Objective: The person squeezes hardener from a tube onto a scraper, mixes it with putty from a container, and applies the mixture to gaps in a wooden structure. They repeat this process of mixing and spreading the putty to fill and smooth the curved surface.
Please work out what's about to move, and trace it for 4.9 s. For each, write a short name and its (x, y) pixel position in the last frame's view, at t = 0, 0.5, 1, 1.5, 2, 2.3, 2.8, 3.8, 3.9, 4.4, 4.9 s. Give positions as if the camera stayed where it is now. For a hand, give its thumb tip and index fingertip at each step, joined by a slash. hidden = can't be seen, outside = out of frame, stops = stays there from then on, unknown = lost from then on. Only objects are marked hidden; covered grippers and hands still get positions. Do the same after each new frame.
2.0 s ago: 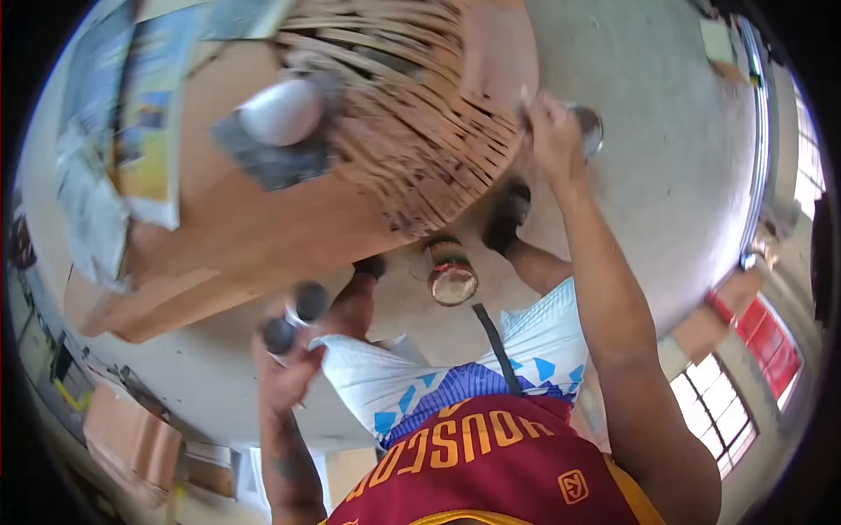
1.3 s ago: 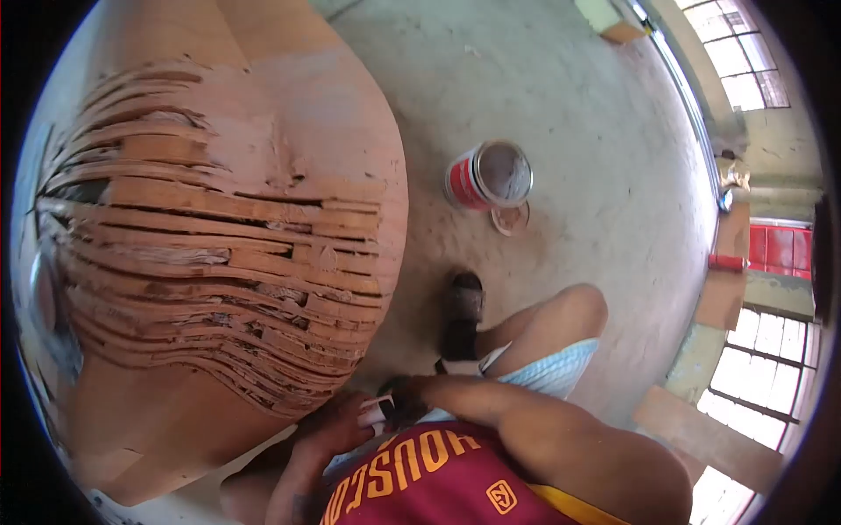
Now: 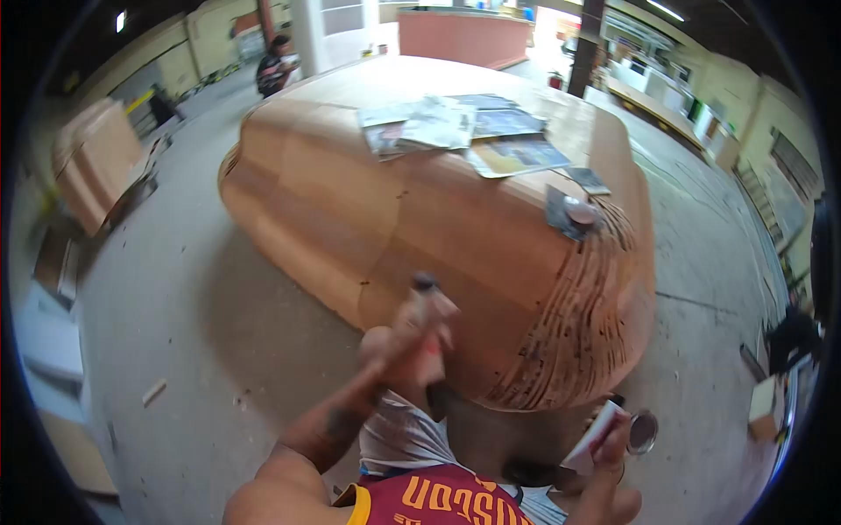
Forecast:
white hardener tube: (591, 438) (604, 434) (582, 387) (573, 410) (554, 427) (544, 413) (527, 439) (532, 432) (532, 432) (533, 437) (532, 440)
reddish hardener tube with black cap: (428, 335) (347, 379) hidden hidden hidden hidden hidden hidden hidden hidden hidden
black tube cap: (616, 400) (639, 414) (622, 376) (608, 396) (587, 422) (581, 402) (573, 415) (561, 434) (559, 436) (566, 443) (560, 448)
left hand: (437, 304)/(448, 312) (358, 377)/(341, 378) (489, 339)/(496, 306) (567, 436)/(562, 418) (538, 452)/(528, 457) (533, 448)/(527, 445) (515, 471)/(517, 455) (522, 451)/(522, 430) (519, 454)/(520, 433) (518, 453)/(519, 434) (511, 457)/(508, 436)
right hand: (620, 408)/(609, 399) (636, 405)/(634, 406) (619, 370)/(610, 367) (602, 380)/(601, 394) (578, 425)/(587, 406) (575, 414)/(580, 390) (547, 452)/(557, 437) (554, 438)/(561, 429) (553, 444)/(559, 430) (557, 451)/(564, 437) (559, 457)/(562, 438)

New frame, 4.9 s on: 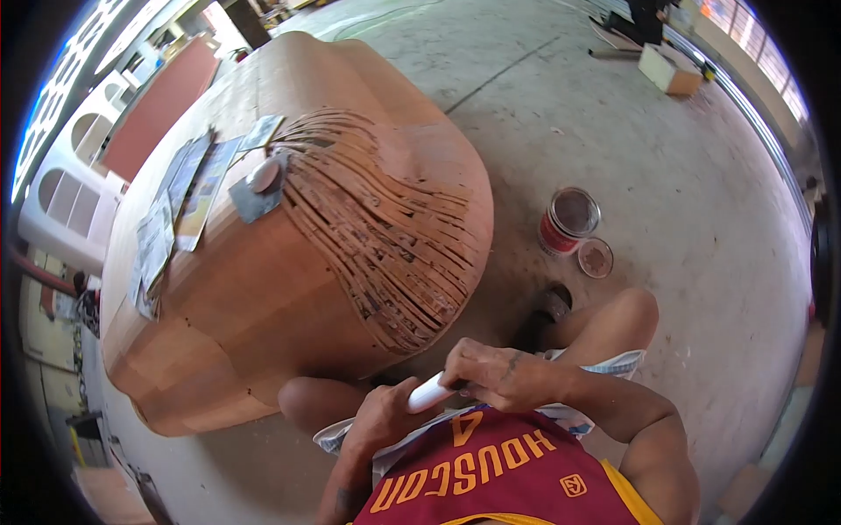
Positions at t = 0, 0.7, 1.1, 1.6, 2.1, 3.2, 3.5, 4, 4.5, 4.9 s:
white hardener tube: (430, 392) (432, 389) (436, 381) (373, 349) (264, 361) (295, 376) (331, 356) (657, 207) (610, 281) (607, 274)
black tube cap: (455, 382) (462, 362) (482, 347) (451, 338) (424, 330) (340, 295) stops
left hand: (440, 412)/(421, 396) (450, 407)/(427, 393) (457, 402)/(440, 385) (368, 348)/(390, 347) (265, 365)/(276, 348) (303, 373)/(282, 358) (356, 372)/(348, 322) (589, 229)/(589, 231) (506, 335)/(501, 335) (461, 364)/(458, 364)
right hand: (456, 397)/(446, 371) (467, 378)/(460, 355) (484, 364)/(475, 347) (478, 320)/(486, 331) (416, 349)/(409, 334) (334, 329)/(318, 290) (400, 354)/(384, 297) (665, 205)/(654, 197) (604, 256)/(607, 276) (599, 256)/(609, 275)

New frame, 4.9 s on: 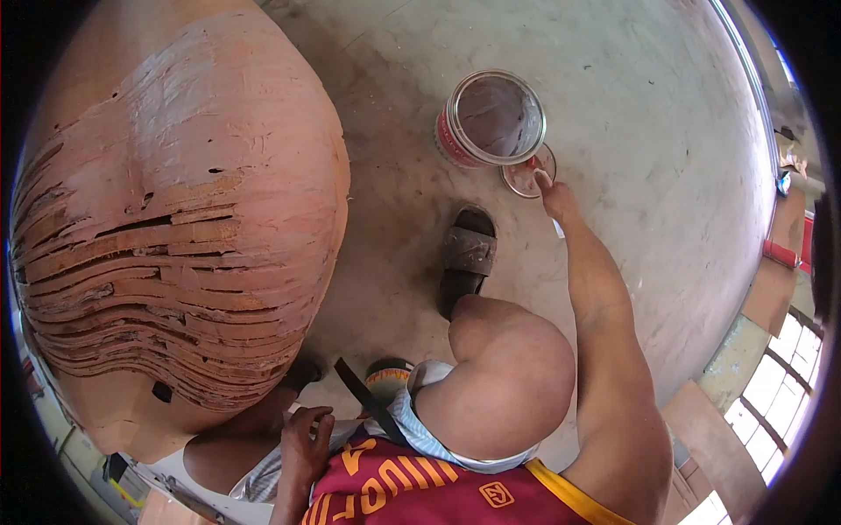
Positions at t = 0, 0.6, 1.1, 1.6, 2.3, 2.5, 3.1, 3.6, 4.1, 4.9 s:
white hardener tube: (548, 197) (557, 208) (563, 207) (566, 201) (554, 251) (554, 247) (556, 244) (558, 241) (574, 283) outside
black tube cap: (162, 391) (162, 391) (162, 391) (162, 391) (162, 391) (162, 391) (162, 391) (199, 447) (382, 486) outside
left hand: (329, 420)/(328, 411) (327, 421)/(325, 414) (325, 417)/(322, 410) (326, 417)/(322, 409) (326, 423)/(321, 413) (311, 440)/(307, 428) (174, 412)/(146, 401) (215, 444)/(190, 426) (426, 498)/(405, 461) outside
right hand: (537, 171)/(550, 193) (543, 180)/(553, 195) (547, 178)/(553, 186) (547, 170)/(562, 182) (551, 233)/(561, 231) (555, 246)/(560, 237) (560, 258)/(560, 246) (543, 260)/(564, 253) (570, 316)/(597, 278) outside

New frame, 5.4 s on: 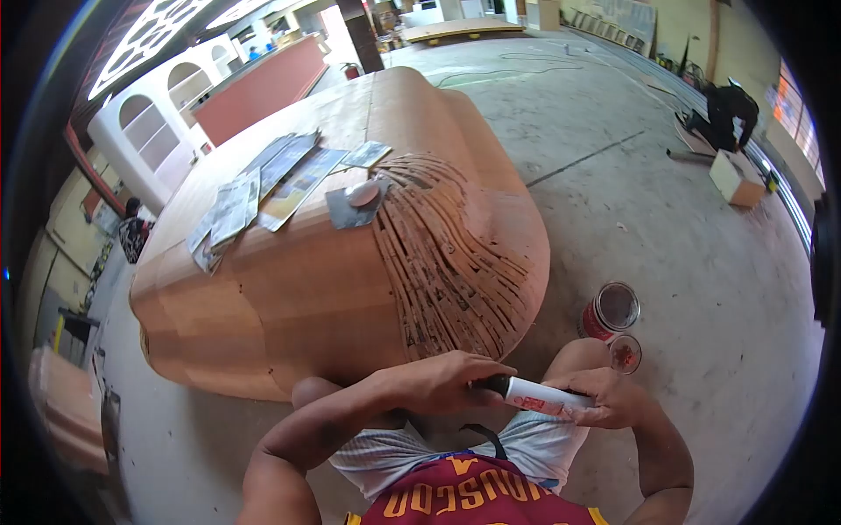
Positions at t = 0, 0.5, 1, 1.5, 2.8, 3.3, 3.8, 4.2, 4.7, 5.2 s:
white hardener tube: (544, 399) (480, 374) (492, 387) (501, 390) (498, 393) (559, 390) (602, 442) hidden hidden hidden
black tube cap: (497, 385) (433, 374) (438, 381) (449, 374) (447, 378) (523, 378) (601, 435) hidden hidden hidden
wide metal scraper with putty: (356, 202) (356, 202) (356, 202) (356, 202) (356, 202) (356, 202) (357, 201) (341, 201) (339, 279) (336, 274)
left hand: (497, 405)/(514, 375) (429, 353)/(435, 387) (439, 377)/(438, 387) (454, 393)/(459, 359) (447, 397)/(461, 369) (470, 402)/(484, 363) (349, 213)/(358, 224) (335, 223)/(336, 217) (304, 278)/(314, 261) (308, 282)/(313, 272)
right hand: (566, 418)/(549, 391) (505, 394)/(485, 367) (497, 408)/(488, 370) (515, 407)/(506, 385) (507, 417)/(493, 400) (567, 422)/(541, 393) (590, 449)/(598, 451) (608, 435)/(618, 432) (498, 191)/(497, 181) (358, 160)/(379, 149)

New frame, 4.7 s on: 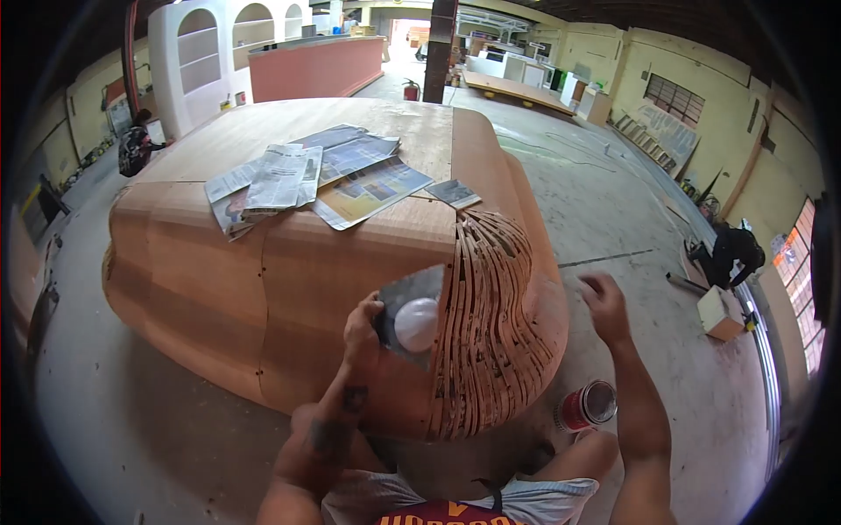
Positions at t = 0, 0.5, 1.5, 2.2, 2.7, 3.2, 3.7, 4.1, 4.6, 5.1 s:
wide metal scraper with putty: (411, 316) (399, 305) (533, 384) (551, 391) (565, 393) (593, 402) (565, 408) (585, 396) (575, 379) (580, 369)
small metal scraper with handle: (453, 194) (448, 189) (629, 453) (587, 445) (596, 451) (645, 423) (592, 433) (651, 431) (595, 451) (587, 442)
left hand: (378, 303)/(395, 289) (372, 306)/(380, 297) (529, 380)/(504, 359) (554, 392)/(522, 370) (560, 398)/(538, 371) (570, 385)/(580, 384) (537, 390)/(555, 386) (566, 378)/(574, 377) (564, 366)/(564, 365) (566, 361)/(569, 356)
right hand: (584, 287)/(582, 277) (449, 197)/(467, 194) (628, 458)/(635, 449) (585, 444)/(588, 441) (598, 451)/(600, 447) (643, 428)/(651, 409) (584, 449)/(592, 422) (648, 438)/(654, 425) (592, 452)/(598, 446) (585, 444)/(590, 439)

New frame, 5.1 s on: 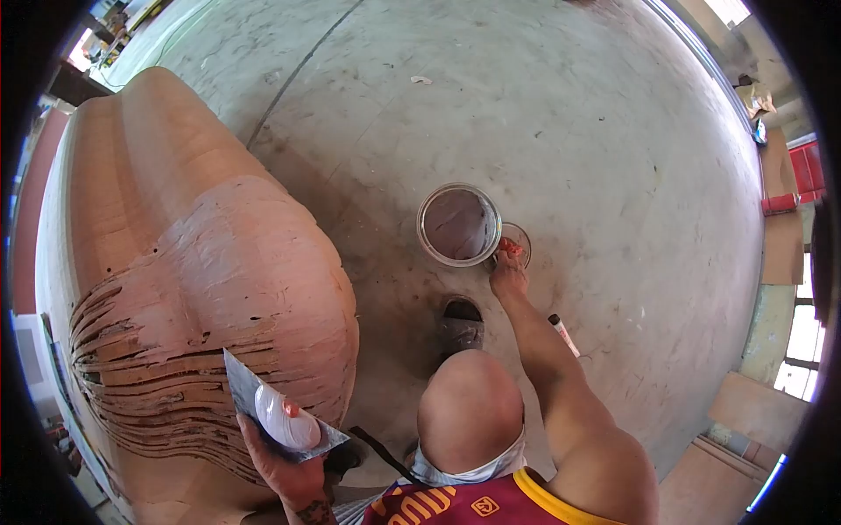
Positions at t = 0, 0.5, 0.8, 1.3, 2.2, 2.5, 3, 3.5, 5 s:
wide metal scraper with putty: (279, 412) (303, 453) (297, 516) outside outside outside outside outside outside
small metal scraper with handle: (498, 260) (576, 307) outside outside outside outside outside outside outside
left hand: (245, 432)/(253, 393) (251, 467)/(262, 429) (245, 516)/(258, 491) outside outside outside outside outside/(237, 521) outside/(271, 523)
right hand: (498, 266)/(499, 252) (583, 313)/(573, 291) outside outside outside outside outside outside outside

